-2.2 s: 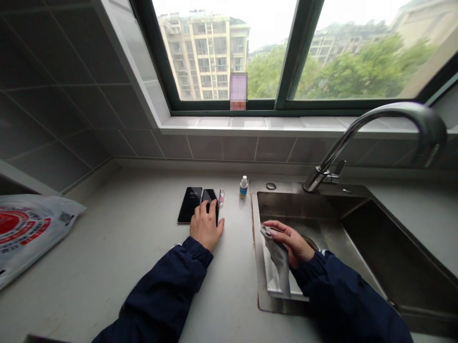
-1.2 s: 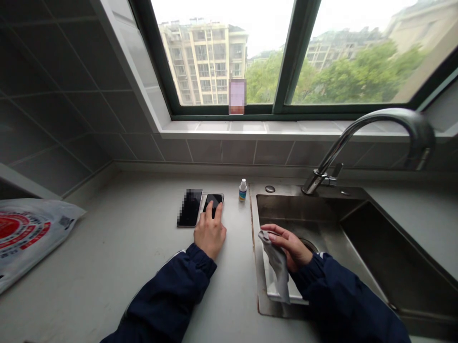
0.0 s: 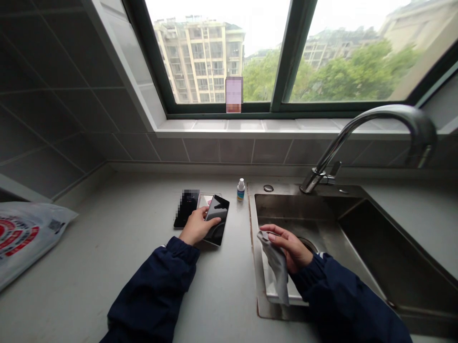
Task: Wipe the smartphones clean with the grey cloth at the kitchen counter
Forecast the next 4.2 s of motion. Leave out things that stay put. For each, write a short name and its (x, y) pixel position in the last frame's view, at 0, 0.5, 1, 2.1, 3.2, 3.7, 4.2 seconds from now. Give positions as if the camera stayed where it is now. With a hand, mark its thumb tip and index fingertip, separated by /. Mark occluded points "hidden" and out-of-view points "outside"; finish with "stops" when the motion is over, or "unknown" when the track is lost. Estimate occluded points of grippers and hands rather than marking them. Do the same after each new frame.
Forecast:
black smartphone: (216, 220) (217, 218) (227, 226) (225, 224) (231, 234) stops
grey cloth: (276, 265) (275, 263) (270, 249) (220, 232) (235, 236) (227, 219) (231, 218)
left hand: (222, 219)/(215, 208) (216, 211)/(221, 205) (211, 212)/(232, 210) (208, 212)/(228, 210) (216, 214)/(239, 213) (211, 214)/(234, 209) (213, 213)/(233, 207)
right hand: (268, 236)/(262, 229) (267, 235)/(261, 228) (270, 224)/(267, 220) (226, 235)/(219, 229) (238, 213)/(234, 214) (232, 221)/(226, 208) (220, 247)/(220, 211)

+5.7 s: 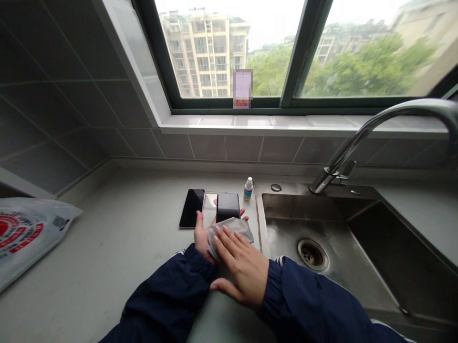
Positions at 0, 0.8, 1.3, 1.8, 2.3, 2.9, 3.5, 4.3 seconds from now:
black smartphone: (228, 223) (238, 234) (239, 233) (233, 226) (236, 236) (226, 223) (236, 230) (236, 231)
grey cloth: (230, 237) (236, 216) (245, 215) (231, 221) (243, 215) (225, 232) (231, 221) (238, 221)
left hand: (200, 209)/(237, 212) (218, 213)/(236, 207) (214, 212)/(237, 208) (209, 207)/(236, 209) (214, 207)/(243, 209) (200, 205)/(238, 210) (209, 209)/(237, 206) (210, 210)/(240, 206)
right hand: (209, 288)/(213, 240) (227, 246)/(232, 211) (235, 232)/(228, 213) (221, 267)/(217, 232) (231, 246)/(229, 213) (216, 303)/(208, 247) (225, 260)/(221, 223) (222, 255)/(224, 220)

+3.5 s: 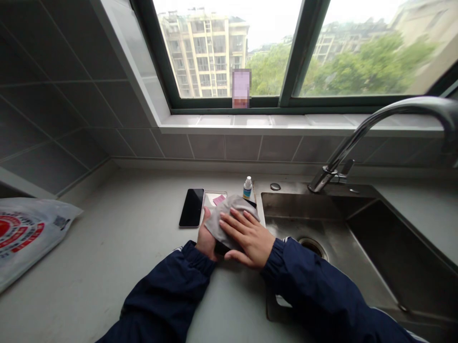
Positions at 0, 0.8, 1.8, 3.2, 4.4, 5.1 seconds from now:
grey cloth: (230, 220) (237, 220) (224, 223) (225, 226) (229, 232) (243, 216)
left hand: (209, 208)/(236, 205) (209, 209)/(239, 205) (206, 207)/(241, 208) (209, 208)/(245, 213) (209, 207)/(246, 214) (209, 208)/(244, 209)
right hand: (225, 258)/(220, 222) (222, 253)/(223, 219) (214, 269)/(213, 229) (215, 269)/(215, 232) (213, 291)/(216, 241) (227, 251)/(229, 215)

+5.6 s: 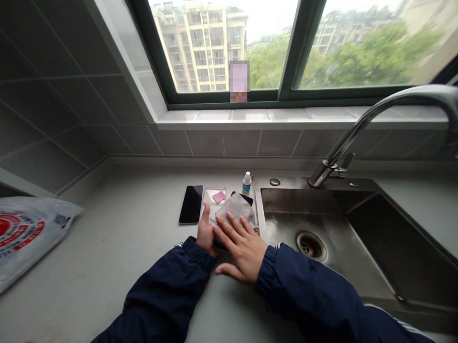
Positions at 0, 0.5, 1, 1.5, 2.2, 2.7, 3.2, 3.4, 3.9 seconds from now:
black smartphone: (234, 223) (231, 220) (233, 223) (235, 230) (231, 220) (237, 234) (228, 219) (230, 218) (232, 232)
grey cloth: (233, 216) (231, 224) (235, 217) (243, 212) (228, 229) (247, 215) (229, 228) (230, 228) (243, 216)
right hand: (213, 274)/(214, 226) (208, 290)/(209, 236) (218, 264)/(218, 222) (223, 246)/(227, 211) (209, 303)/(209, 243) (227, 241)/(229, 207) (208, 298)/(210, 244) (212, 301)/(211, 244) (223, 259)/(227, 217)

